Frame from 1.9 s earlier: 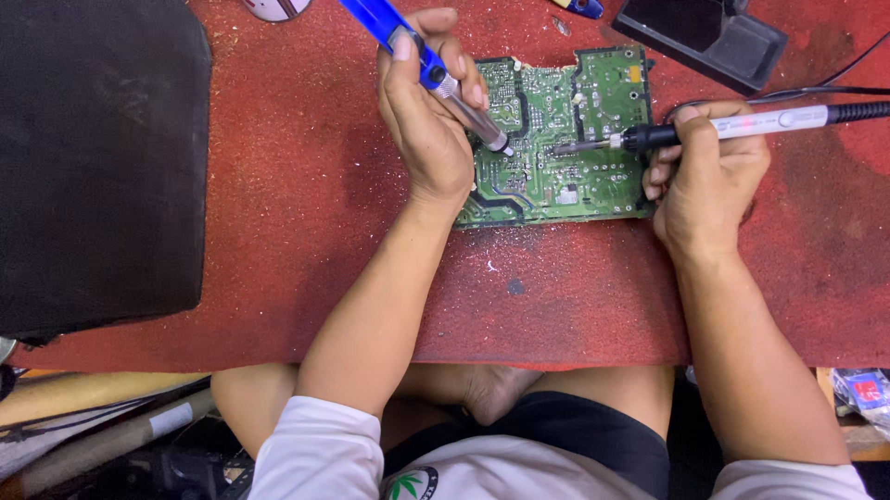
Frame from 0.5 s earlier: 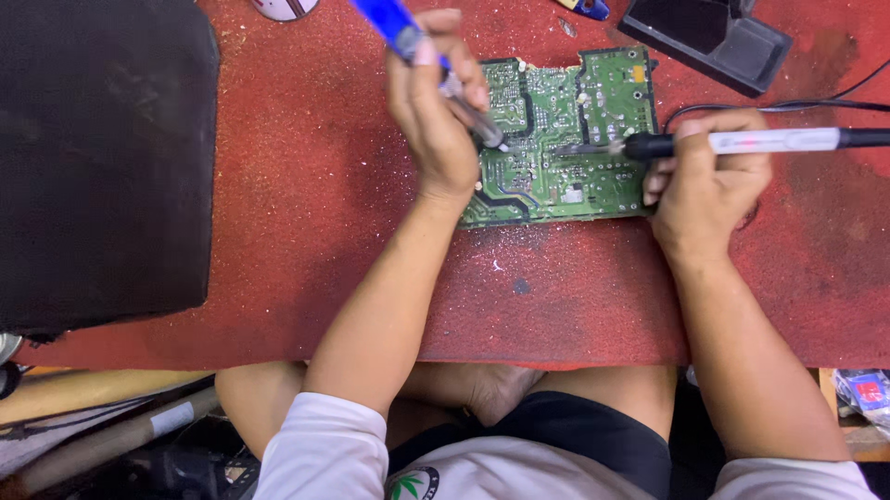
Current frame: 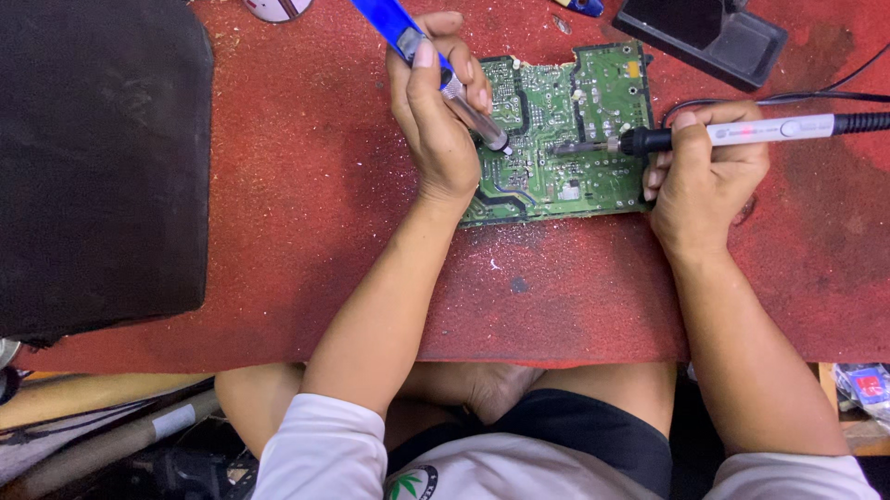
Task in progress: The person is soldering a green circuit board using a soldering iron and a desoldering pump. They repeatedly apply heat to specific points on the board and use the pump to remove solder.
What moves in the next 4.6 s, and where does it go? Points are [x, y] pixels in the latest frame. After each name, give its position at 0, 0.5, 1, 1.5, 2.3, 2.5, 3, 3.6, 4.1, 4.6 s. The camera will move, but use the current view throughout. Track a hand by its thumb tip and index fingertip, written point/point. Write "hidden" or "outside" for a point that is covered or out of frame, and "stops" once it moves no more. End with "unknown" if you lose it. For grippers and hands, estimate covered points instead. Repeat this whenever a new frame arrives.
blue and silver desoldering pump: [431, 65] [440, 65] [442, 62] [444, 62] [448, 63] [448, 62] [450, 62] [441, 60] [446, 59] [455, 61]
white and black soldering iron: [720, 135] [715, 133] [703, 148] stops
left hand: [422, 48]/[450, 30] [442, 51]/[461, 31] [449, 51]/[468, 29] [456, 53]/[472, 28] [458, 53]/[481, 30] [461, 54]/[481, 31] [462, 54]/[484, 31] [458, 35]/[459, 16] [472, 39]/[462, 12] [479, 44]/[475, 15]
right hand: [689, 114]/[697, 126] [679, 110]/[690, 126] [668, 126]/[671, 139] stops

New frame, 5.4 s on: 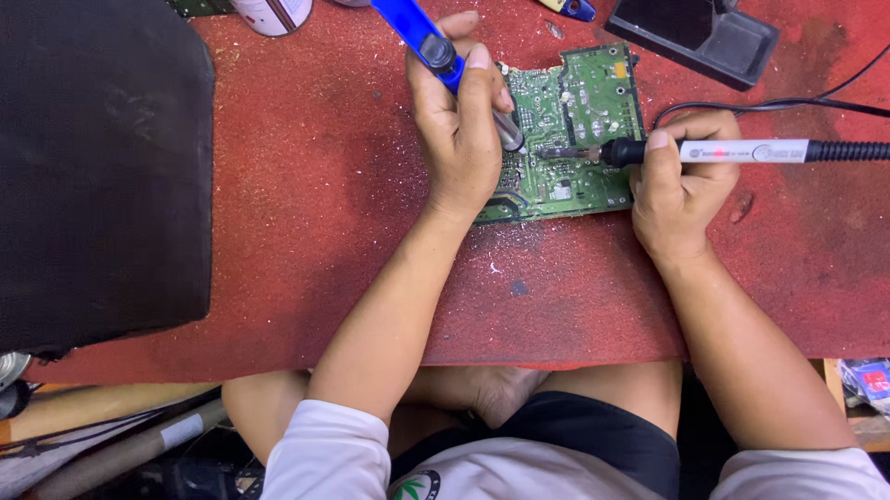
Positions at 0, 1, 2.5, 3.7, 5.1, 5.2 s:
white and black soldering iron: [699, 151] [697, 157] [700, 146] [700, 152] [704, 124] [705, 123]
right hand: [662, 128]/[671, 142] [657, 134]/[666, 147] [661, 134]/[668, 136] [664, 135]/[672, 140] [677, 107]/[678, 116] [678, 108]/[680, 116]

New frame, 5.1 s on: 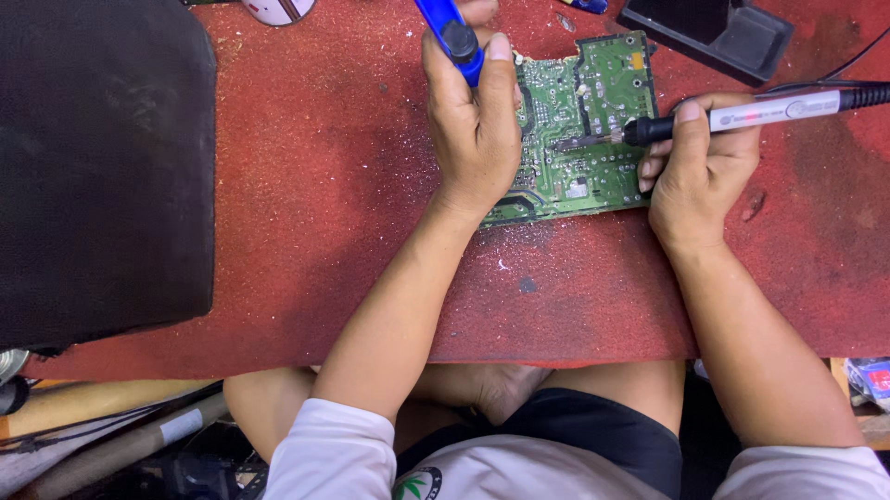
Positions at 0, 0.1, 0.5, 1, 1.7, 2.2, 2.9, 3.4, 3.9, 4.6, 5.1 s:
blue and silver desoldering pump: [469, 64] [469, 64] [469, 64] [468, 63] [468, 64] [459, 65] [474, 66] [470, 64] [448, 58] [455, 61] [455, 60]
white and black soldering iron: [720, 119] [722, 118] [719, 117] [722, 116] [719, 116] [720, 116] [726, 121] [722, 122] [696, 144] [722, 135] [718, 136]
left hand: [495, 46]/[487, 15] [495, 45]/[487, 17] [495, 46]/[487, 15] [495, 46]/[487, 15] [493, 46]/[489, 18] [484, 48]/[480, 19] [502, 51]/[495, 15] [496, 47]/[492, 14] [471, 42]/[467, 14] stops
right hand: [693, 102]/[694, 111] [695, 103]/[695, 112] [692, 102]/[694, 110] [696, 99]/[697, 109] [691, 98]/[695, 110] [693, 98]/[695, 112] [697, 103]/[701, 113] [692, 105]/[694, 115] [656, 127]/[659, 138] [693, 115]/[697, 125] [680, 117]/[685, 127]

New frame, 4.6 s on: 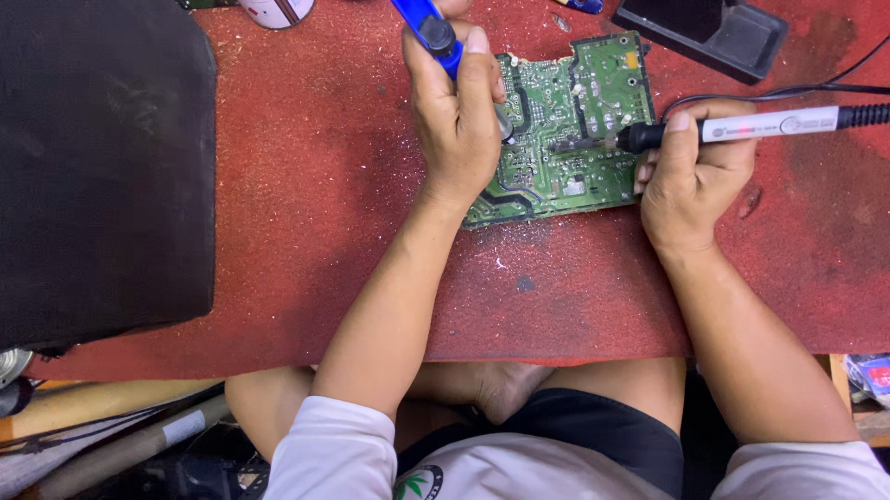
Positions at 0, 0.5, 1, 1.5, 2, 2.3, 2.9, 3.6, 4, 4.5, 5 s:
white and black soldering iron: [716, 131] [711, 132] [698, 101] [672, 70] [674, 66] [674, 70] [698, 92] [706, 95] stops
right hand: [687, 111]/[691, 121] [674, 114]/[679, 124] [656, 89]/[660, 101] [624, 70]/[637, 73] [625, 63]/[643, 68] [627, 69]/[643, 75] [662, 79]/[664, 91] [671, 80]/[674, 98] [674, 85]/[671, 97] stops

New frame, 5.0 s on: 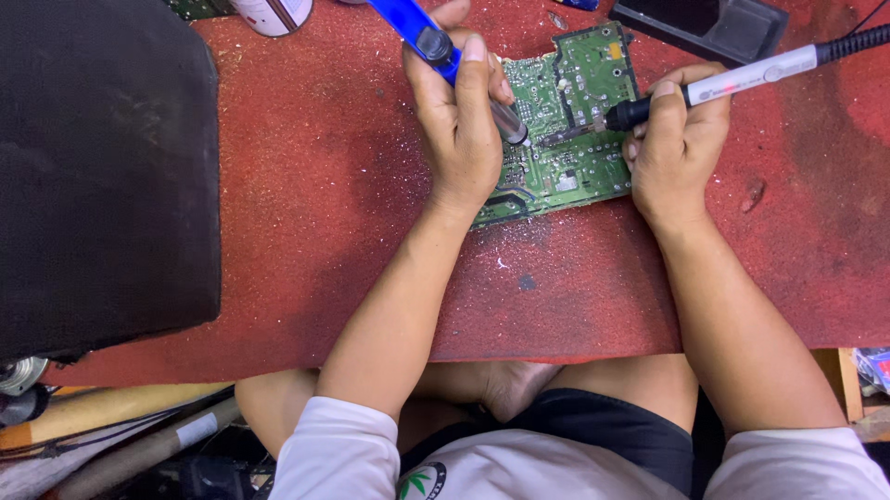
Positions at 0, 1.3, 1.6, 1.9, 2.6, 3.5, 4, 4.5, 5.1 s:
blue and silver desoldering pump: [449, 65] [459, 68] [462, 70] [474, 72] [434, 50] [289, 22] [328, 50] [412, 54] [415, 80]
white and black soldering iron: [702, 90] [704, 88] [704, 89] [705, 86] [794, 65] [730, 72] [718, 72] stops
left hand: [472, 50]/[461, 17] [483, 53]/[475, 21] [484, 55]/[479, 21] [499, 60]/[493, 24] [446, 16]/[434, 6] [302, 22]/outside [343, 27]/[300, 1] [419, 22]/[399, 16] [360, 35]/[437, 64]
right hand: [668, 82]/[665, 90] [663, 75]/[672, 91] [664, 75]/[672, 92] [667, 74]/[674, 91] [778, 43]/[767, 65] [691, 57]/[696, 78] [679, 59]/[683, 78] stops

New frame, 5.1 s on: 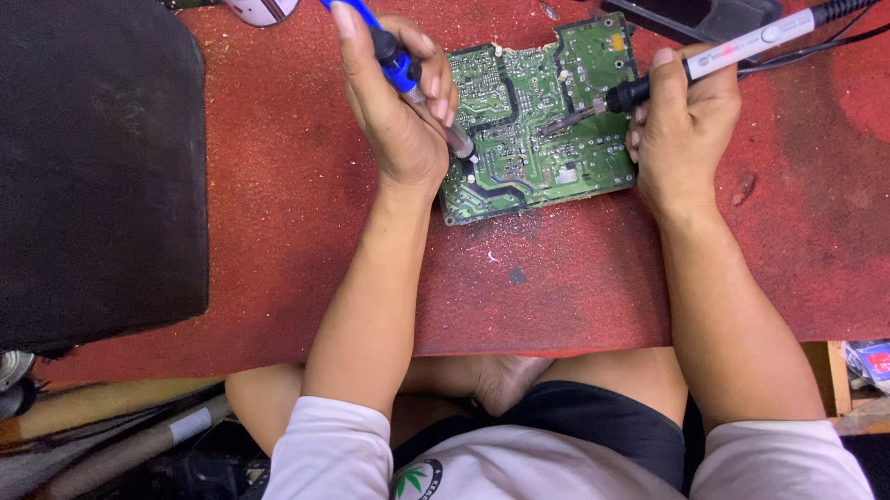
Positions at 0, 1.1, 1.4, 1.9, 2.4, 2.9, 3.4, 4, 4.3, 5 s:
blue and silver desoldering pump: [398, 69] [437, 76] [441, 72] [452, 73] [452, 71] [444, 67] [446, 67] [442, 69] [450, 71] [457, 79]
white and black soldering iron: [702, 64] [699, 68] [701, 67] [704, 65] [710, 67] [710, 147] [680, 192] [682, 172] [702, 158] [696, 156]
left hand: [340, 23]/[421, 53] [437, 40]/[478, 50] [443, 41]/[478, 47] [458, 48]/[482, 46] [460, 51]/[484, 49] [448, 48]/[473, 38] [449, 46]/[476, 40] [448, 45]/[478, 35] [450, 46]/[480, 41] [462, 53]/[491, 51]
right hand: [667, 50]/[672, 69] [664, 62]/[652, 80] [662, 63]/[650, 78] [664, 60]/[657, 72] [675, 57]/[663, 73] [655, 134]/[655, 131] [626, 173]/[636, 158] [640, 159]/[643, 145] [657, 146]/[652, 138] [669, 143]/[658, 140]

